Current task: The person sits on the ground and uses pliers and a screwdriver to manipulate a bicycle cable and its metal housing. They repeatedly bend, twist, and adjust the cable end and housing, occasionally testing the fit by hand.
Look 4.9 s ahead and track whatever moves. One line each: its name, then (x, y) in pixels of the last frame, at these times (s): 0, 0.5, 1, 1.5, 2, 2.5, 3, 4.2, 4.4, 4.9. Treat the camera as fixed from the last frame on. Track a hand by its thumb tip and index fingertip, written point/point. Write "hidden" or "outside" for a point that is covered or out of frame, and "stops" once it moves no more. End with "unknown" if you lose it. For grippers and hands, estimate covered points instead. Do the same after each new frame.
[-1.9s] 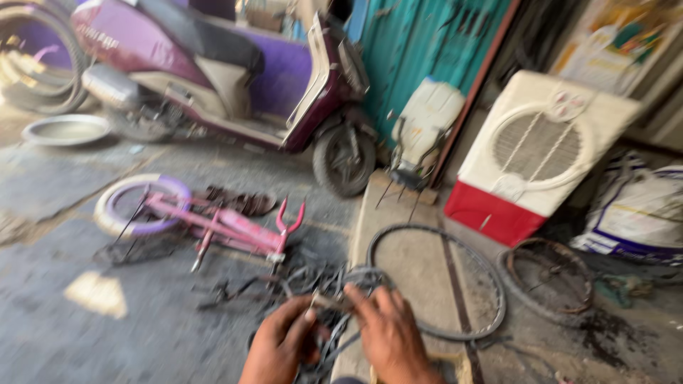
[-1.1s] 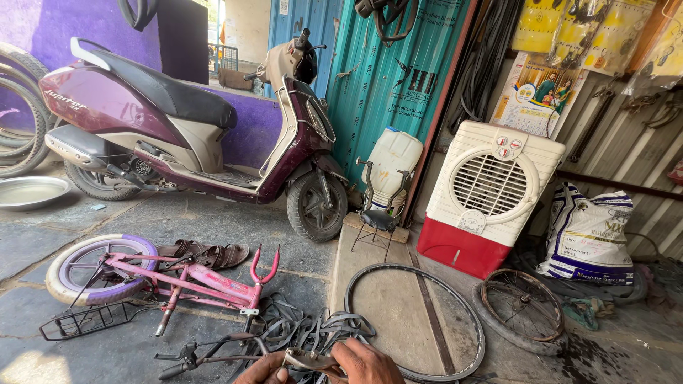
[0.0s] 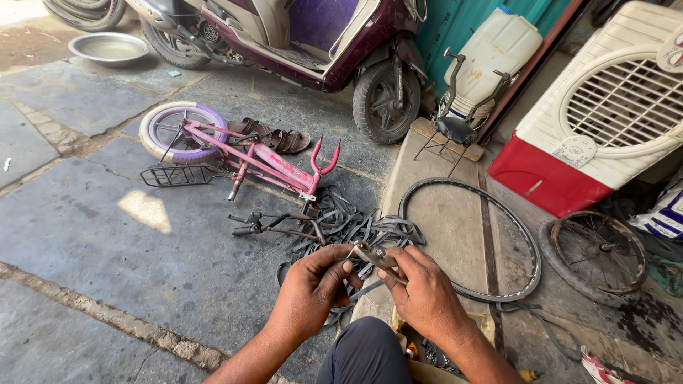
metal pliers: (380, 261) (380, 260) (377, 268) (363, 262) (343, 252) (352, 259) (363, 261) (360, 274) (350, 278) (345, 272)
thin metal rod with curled end: (350, 254) (350, 254) (348, 259) (300, 338) (293, 333) (298, 327) (334, 256) (331, 265) (323, 270) (321, 264)
left hand: (349, 265)/(359, 252) (351, 264)/(361, 252) (356, 262)/(351, 275) (342, 255)/(341, 267) (322, 240)/(327, 251) (323, 263)/(332, 252) (335, 260)/(343, 250) (347, 266)/(339, 274) (338, 266)/(332, 277) (331, 269)/(327, 259)
right hand: (382, 274)/(386, 253) (380, 272)/(384, 260) (379, 278)/(391, 276) (366, 268)/(381, 270) (352, 258)/(361, 257) (361, 268)/(371, 266) (370, 274)/(379, 263) (362, 283)/(373, 281) (355, 287)/(364, 286) (353, 288)/(363, 287)

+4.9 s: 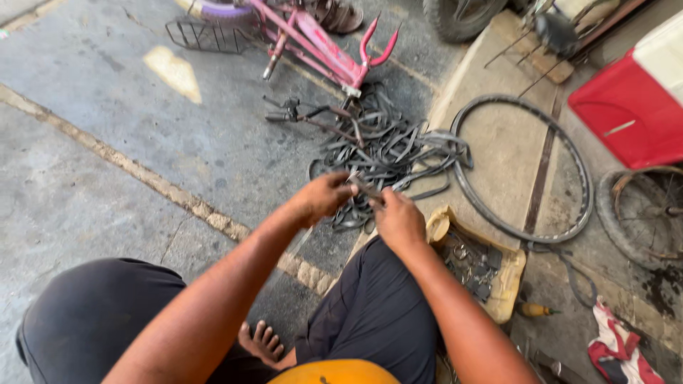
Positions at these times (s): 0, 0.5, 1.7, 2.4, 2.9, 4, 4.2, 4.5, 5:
metal pliers: (369, 191) (405, 255) (396, 340) (394, 356) (396, 354) (388, 372) (389, 373) (394, 364) (392, 340)
thin metal rod with curled end: (350, 178) (387, 218) (337, 246) (338, 258) (348, 254) (342, 244) (338, 248) (322, 254) (318, 237)
left hand: (360, 185)/(356, 174) (377, 221)/(406, 212) (386, 366)/(370, 315) (390, 369)/(382, 317) (385, 368)/(385, 333) (359, 363)/(370, 317) (361, 361)/(367, 316) (368, 348)/(362, 310) (374, 340)/(358, 292)
right hand: (376, 208)/(385, 208) (405, 270)/(377, 262) (376, 363)/(382, 364) (377, 359)/(373, 351) (380, 375)/(365, 353) (367, 374)/(370, 378) (362, 373)/(368, 378) (370, 361)/(372, 366) (367, 347)/(381, 351)

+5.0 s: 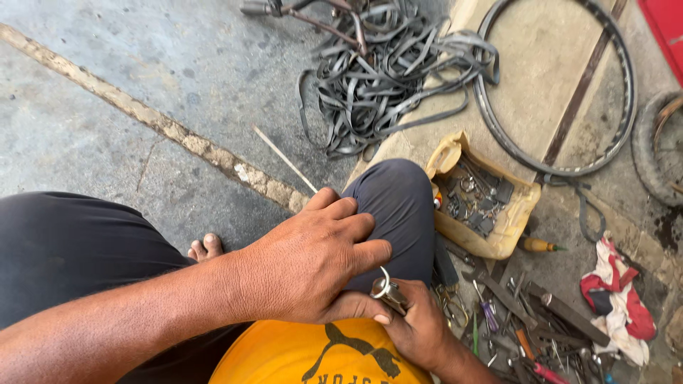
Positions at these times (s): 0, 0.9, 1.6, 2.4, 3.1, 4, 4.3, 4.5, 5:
metal pliers: (394, 299) (387, 296) (385, 275) (385, 265) (385, 261) (383, 270) (384, 260) (387, 251) (390, 249)
thin metal rod with curled end: (318, 193) (295, 218) (303, 205) (305, 199) (297, 198) (290, 208) (290, 208) (299, 204) (295, 210)
left hand: (381, 327)/(364, 263) (377, 327)/(354, 273) (376, 301)/(357, 255) (381, 291)/(357, 246) (369, 256)/(366, 243) (366, 255)/(375, 257) (374, 244)/(377, 244) (378, 278)/(365, 233) (386, 266)/(371, 234)
right hand: (367, 305)/(381, 307) (364, 298)/(359, 255) (364, 272)/(372, 266) (358, 260)/(367, 250) (368, 250)/(376, 253) (363, 272)/(355, 249) (366, 255)/(370, 246) (371, 253)/(379, 247) (368, 242)/(377, 238)

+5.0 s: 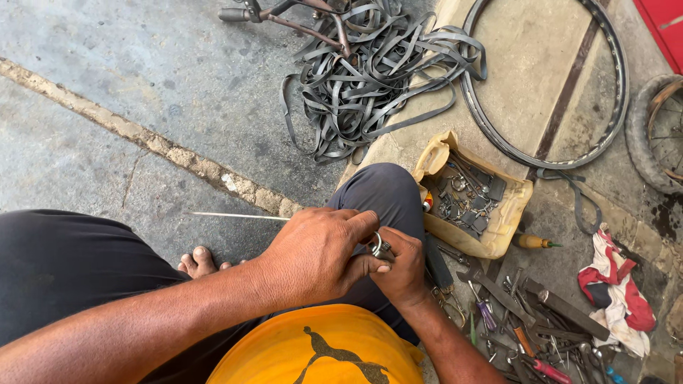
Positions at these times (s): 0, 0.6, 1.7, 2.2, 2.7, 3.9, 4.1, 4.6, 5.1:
metal pliers: (385, 252) (386, 244) (392, 296) (391, 300) (391, 302) (388, 307) (394, 306) (391, 306) (394, 301)
thin metal rod with curled end: (288, 219) (282, 245) (316, 227) (318, 223) (320, 223) (321, 220) (332, 219) (334, 213) (328, 203)
left hand: (381, 270)/(365, 239) (382, 259)/(362, 236) (353, 321)/(366, 288) (348, 321)/(374, 281) (347, 322)/(364, 288) (367, 316)/(371, 278) (359, 318)/(377, 291) (370, 338)/(371, 300) (366, 324)/(370, 289)
right hand: (363, 246)/(372, 242) (371, 236)/(381, 242) (374, 321)/(370, 329) (376, 324)/(380, 339) (371, 325)/(385, 331) (363, 311)/(371, 306) (374, 323)/(372, 315) (375, 329)/(372, 322) (379, 321)/(372, 322)

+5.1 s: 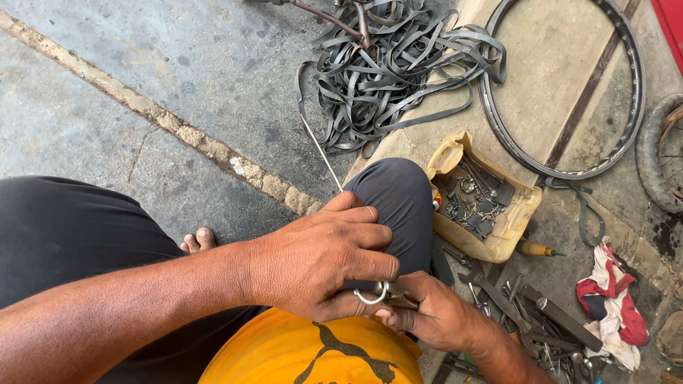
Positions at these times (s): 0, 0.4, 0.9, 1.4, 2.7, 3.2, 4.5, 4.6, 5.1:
metal pliers: (398, 295) (392, 308) (387, 306) (389, 297) (392, 309) (395, 313) (390, 315) (390, 314) (393, 299)
thin metal rod with curled end: (343, 192) (353, 202) (339, 205) (317, 218) (347, 214) (349, 219) (329, 226) (325, 229) (303, 262)
left hand: (373, 316)/(380, 282) (355, 318)/(378, 277) (364, 313)/(375, 273) (375, 302)/(374, 269) (363, 343)/(377, 295) (360, 349)/(383, 301) (370, 320)/(363, 290) (367, 321)/(361, 290) (382, 312)/(364, 290)
right hand: (382, 314)/(374, 314) (365, 318)/(369, 322) (364, 313)/(367, 322) (365, 304)/(369, 316) (372, 327)/(379, 320) (377, 331)/(376, 326) (359, 318)/(370, 327) (358, 317)/(369, 326) (369, 314)/(374, 314)

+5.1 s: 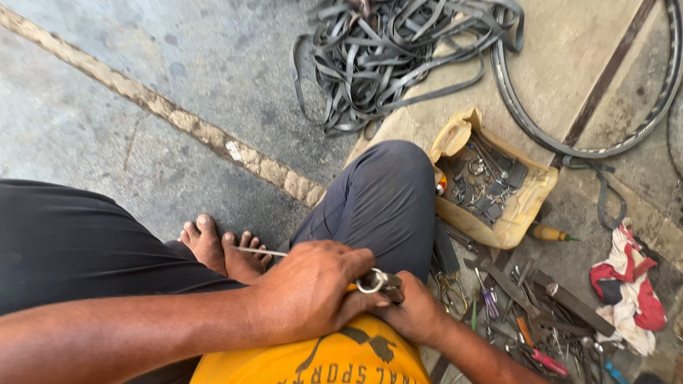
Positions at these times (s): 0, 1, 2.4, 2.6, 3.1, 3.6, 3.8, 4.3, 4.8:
metal pliers: (392, 288) (398, 236) (401, 224) (401, 221) (407, 239) (397, 229) (399, 228) (401, 213) (425, 188)
thin metal rod with curled end: (293, 255) (365, 219) (371, 213) (371, 212) (376, 225) (375, 216) (376, 216) (372, 202) (307, 209)
left hand: (375, 308)/(358, 284) (353, 232)/(369, 231) (366, 227)/(385, 212) (361, 227)/(382, 212) (360, 238)/(381, 227) (365, 232)/(374, 228) (366, 235)/(379, 219) (344, 226)/(372, 196) (339, 183)/(362, 174)
right hand: (366, 303)/(372, 303) (396, 250)/(399, 185) (382, 219)/(382, 200) (380, 217)/(379, 199) (391, 244)/(392, 228) (380, 232)/(387, 223) (381, 228)/(388, 222) (387, 220)/(396, 208) (402, 212)/(405, 193)

